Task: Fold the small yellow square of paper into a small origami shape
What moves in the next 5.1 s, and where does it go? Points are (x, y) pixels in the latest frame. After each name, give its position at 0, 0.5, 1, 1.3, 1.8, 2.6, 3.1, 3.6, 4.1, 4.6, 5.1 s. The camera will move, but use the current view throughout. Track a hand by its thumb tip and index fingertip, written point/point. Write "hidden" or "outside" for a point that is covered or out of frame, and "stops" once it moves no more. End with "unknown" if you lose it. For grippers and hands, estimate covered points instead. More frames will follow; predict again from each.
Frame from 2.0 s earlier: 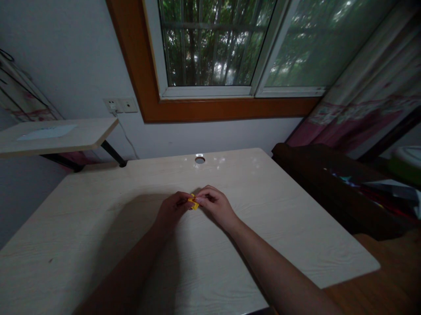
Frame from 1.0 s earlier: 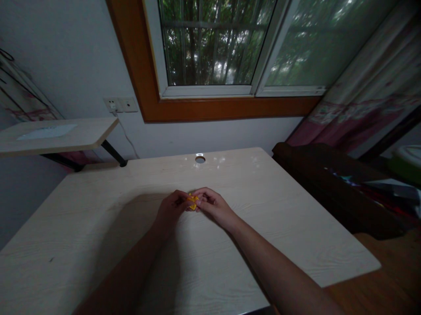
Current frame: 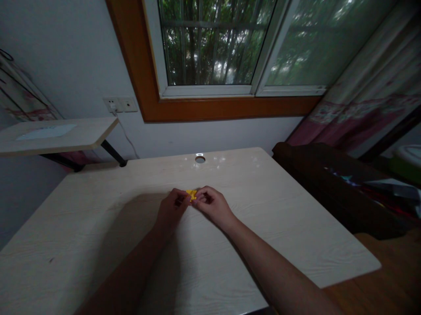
left hand: (189, 198)/(186, 197) (189, 198)/(186, 193) (185, 196)/(190, 193) (192, 204)/(191, 196) (193, 203)/(191, 195) (192, 201)/(189, 197) (194, 206)/(191, 197) (192, 202)/(192, 195) (192, 201)/(188, 194) (189, 201)/(187, 197) (188, 198)/(186, 196)

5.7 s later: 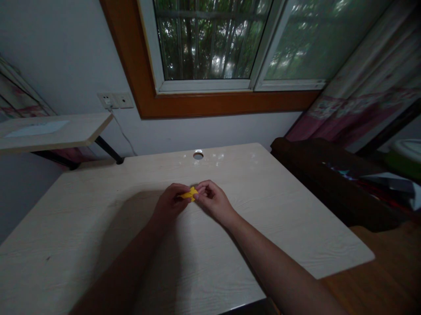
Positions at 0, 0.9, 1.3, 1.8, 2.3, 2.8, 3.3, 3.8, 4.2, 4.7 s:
left hand: (190, 200)/(190, 193) (188, 195)/(185, 190) (185, 195)/(184, 192) (180, 192)/(183, 192) (185, 195)/(184, 192) (187, 197)/(187, 196) (186, 197)/(187, 195) (189, 199)/(189, 194) (188, 198)/(188, 194) (188, 196)/(188, 194)
right hand: (195, 195)/(197, 191) (195, 198)/(191, 190) (193, 201)/(189, 193) (193, 201)/(189, 192) stops

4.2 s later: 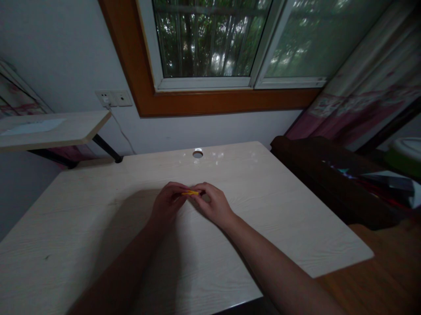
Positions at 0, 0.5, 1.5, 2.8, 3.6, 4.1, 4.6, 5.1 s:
small folded yellow paper: (192, 193) (192, 194) (191, 195) (194, 195) (193, 198) (193, 202) (193, 204) (191, 200)

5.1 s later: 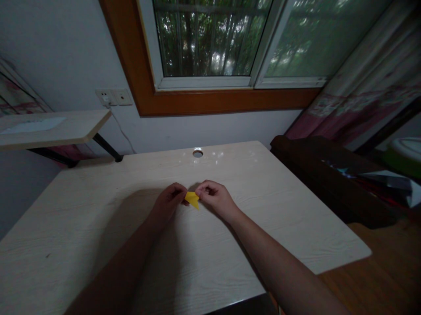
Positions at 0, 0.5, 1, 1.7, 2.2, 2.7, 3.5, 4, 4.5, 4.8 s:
left hand: (187, 192)/(186, 194) (190, 196)/(188, 196) (186, 191)/(186, 192) (189, 195)/(189, 194) (183, 189)/(181, 182) (191, 196)/(188, 188) (189, 194)/(187, 192) stops

